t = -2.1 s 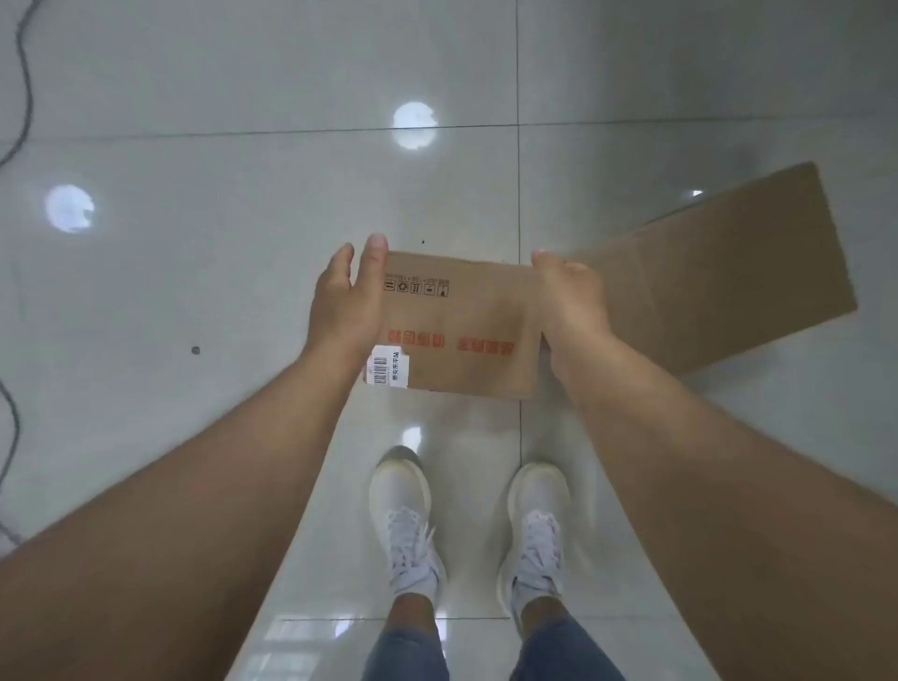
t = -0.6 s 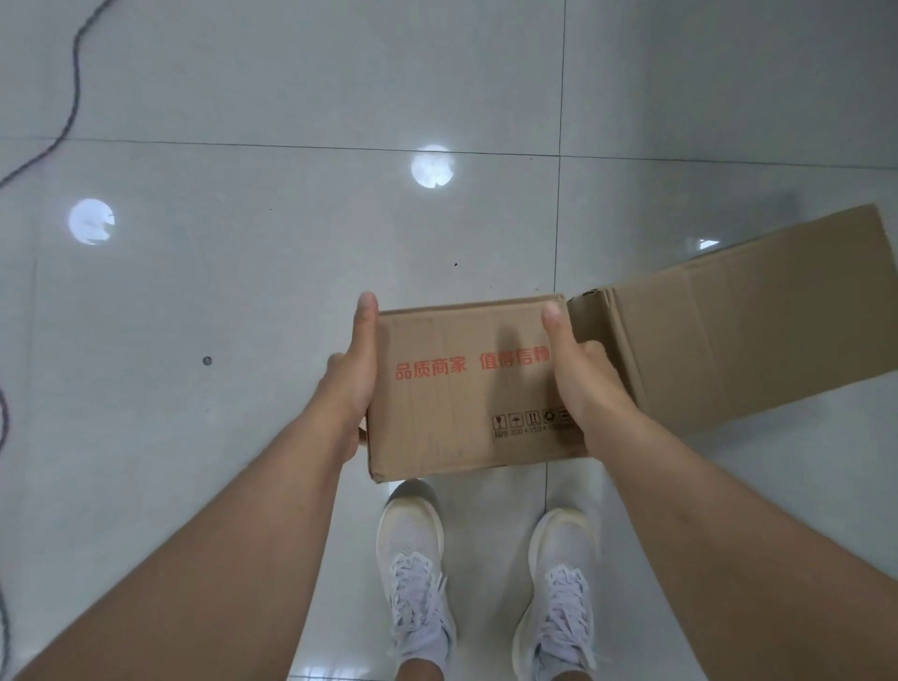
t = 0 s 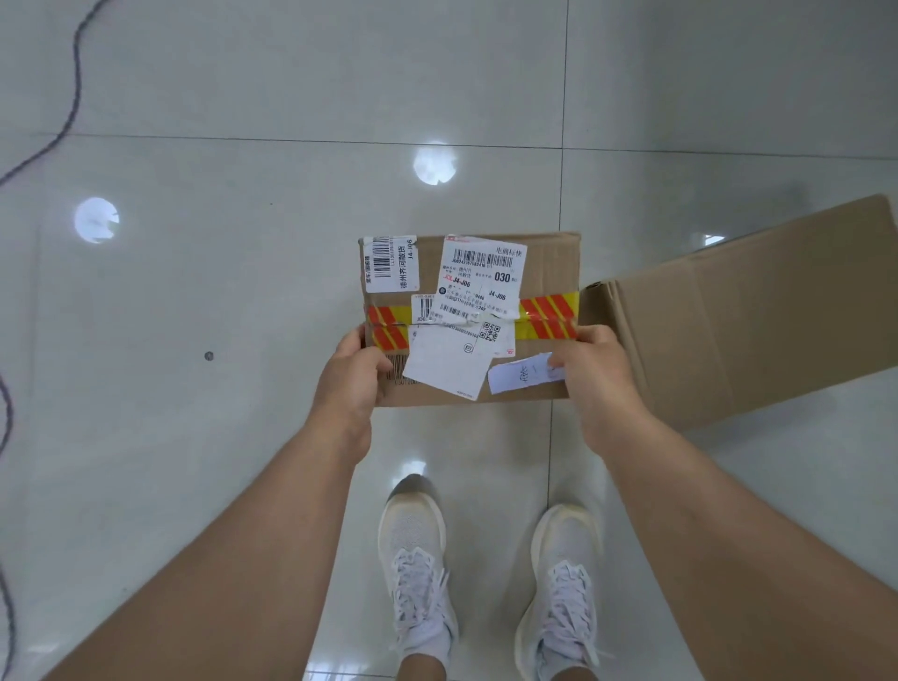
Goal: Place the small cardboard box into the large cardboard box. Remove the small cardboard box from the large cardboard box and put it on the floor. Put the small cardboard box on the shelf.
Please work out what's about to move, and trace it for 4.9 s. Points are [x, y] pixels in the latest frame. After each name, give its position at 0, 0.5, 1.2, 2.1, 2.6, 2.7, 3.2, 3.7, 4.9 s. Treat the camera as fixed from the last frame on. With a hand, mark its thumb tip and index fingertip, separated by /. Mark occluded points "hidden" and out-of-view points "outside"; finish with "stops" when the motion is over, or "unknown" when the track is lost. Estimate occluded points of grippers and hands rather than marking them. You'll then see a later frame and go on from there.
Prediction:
small cardboard box with red and yellow tape: [470, 320] [463, 309] [447, 335] [441, 396] [460, 393] [468, 391] [646, 453] hidden hidden
left hand: [382, 368]/[398, 326] [330, 300]/[407, 306] [362, 285]/[341, 277] [344, 361]/[331, 347] [347, 400]/[397, 393] [348, 398]/[398, 384] [383, 539]/[471, 425] unknown
right hand: [556, 353]/[552, 337] [601, 268]/[539, 302] [566, 315]/[539, 335] [583, 361]/[572, 393] [553, 405]/[519, 403] [567, 411]/[541, 394] outside/[824, 588] unknown

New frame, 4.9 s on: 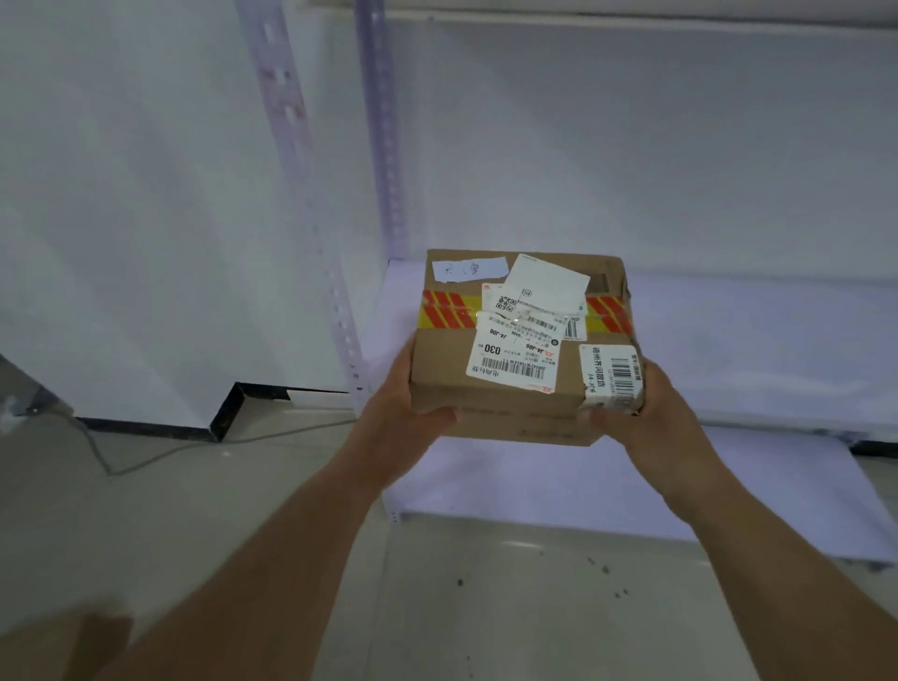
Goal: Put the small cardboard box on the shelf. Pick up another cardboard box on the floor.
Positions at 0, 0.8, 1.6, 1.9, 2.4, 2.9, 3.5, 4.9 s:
small cardboard box with red and yellow tape: [526, 345] [520, 301] [525, 290] [525, 290] hidden hidden hidden hidden
larger plain cardboard box with white label: [56, 649] [56, 649] [56, 649] [56, 649] [56, 649] [56, 649] [56, 649] outside
left hand: [453, 414]/[450, 339] [467, 328]/[441, 281] [437, 382]/[387, 348] [272, 523]/[229, 497] outside outside outside outside
right hand: [568, 427]/[576, 363] [567, 344]/[581, 304] [533, 392]/[568, 354] [350, 506]/[375, 466] outside outside outside outside/[8, 665]

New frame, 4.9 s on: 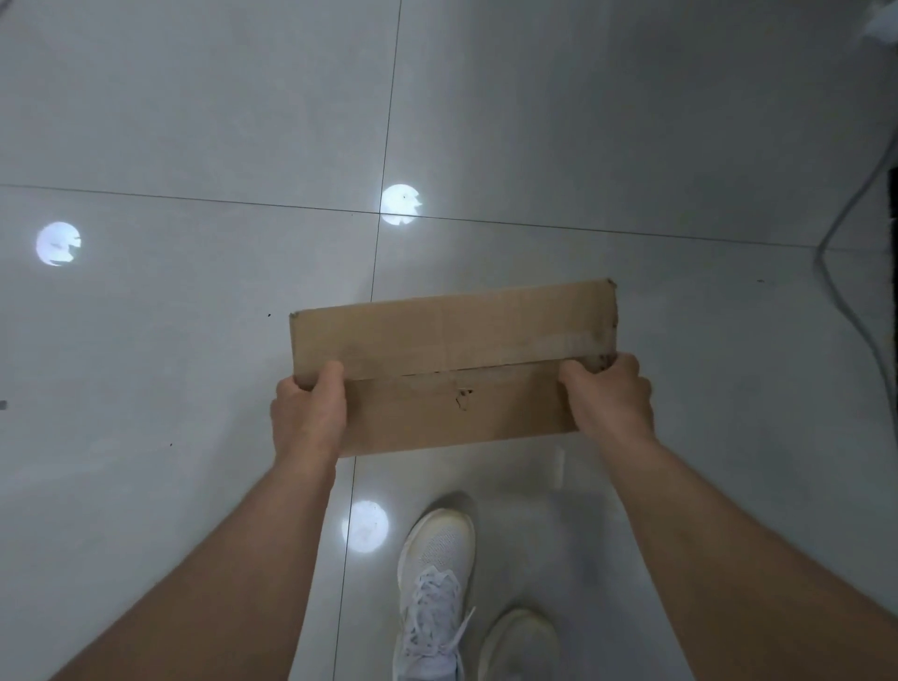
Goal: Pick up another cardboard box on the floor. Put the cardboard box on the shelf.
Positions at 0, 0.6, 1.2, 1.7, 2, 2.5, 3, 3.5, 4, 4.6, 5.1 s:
larger plain cardboard box with white label: [456, 368] [460, 356] [465, 332] [468, 348] [478, 332] [727, 138] hidden hidden hidden hidden hidden
left hand: [332, 365]/[317, 372] [300, 330]/[292, 344] [322, 398]/[320, 355] [310, 386]/[337, 384] [272, 358]/[316, 380] unknown
right hand: [568, 366]/[605, 366] [625, 307]/[631, 336] [607, 373]/[595, 378] [620, 377]/[606, 386] [702, 362]/[666, 381] unknown

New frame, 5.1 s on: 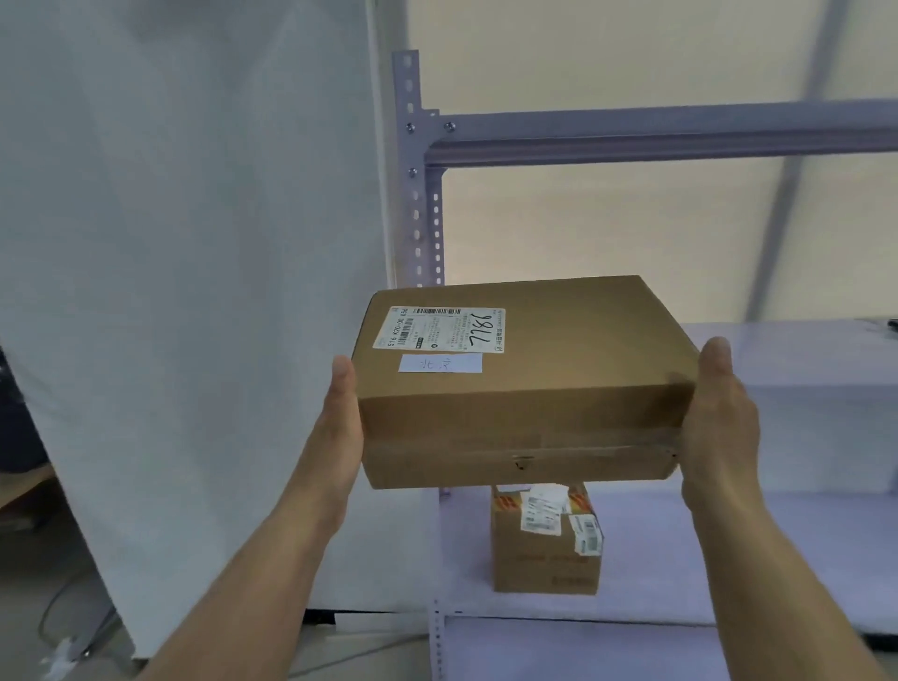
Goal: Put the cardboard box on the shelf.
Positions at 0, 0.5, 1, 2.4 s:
larger plain cardboard box with white label: [522, 382] [613, 339] [595, 334] [570, 320]
left hand: [343, 359]/[410, 354] [519, 299]/[502, 311] [522, 361]/[478, 314] [511, 344]/[470, 305]
right hand: [722, 339]/[672, 369] [771, 293]/[734, 322] [670, 347]/[699, 319] [636, 350]/[667, 317]

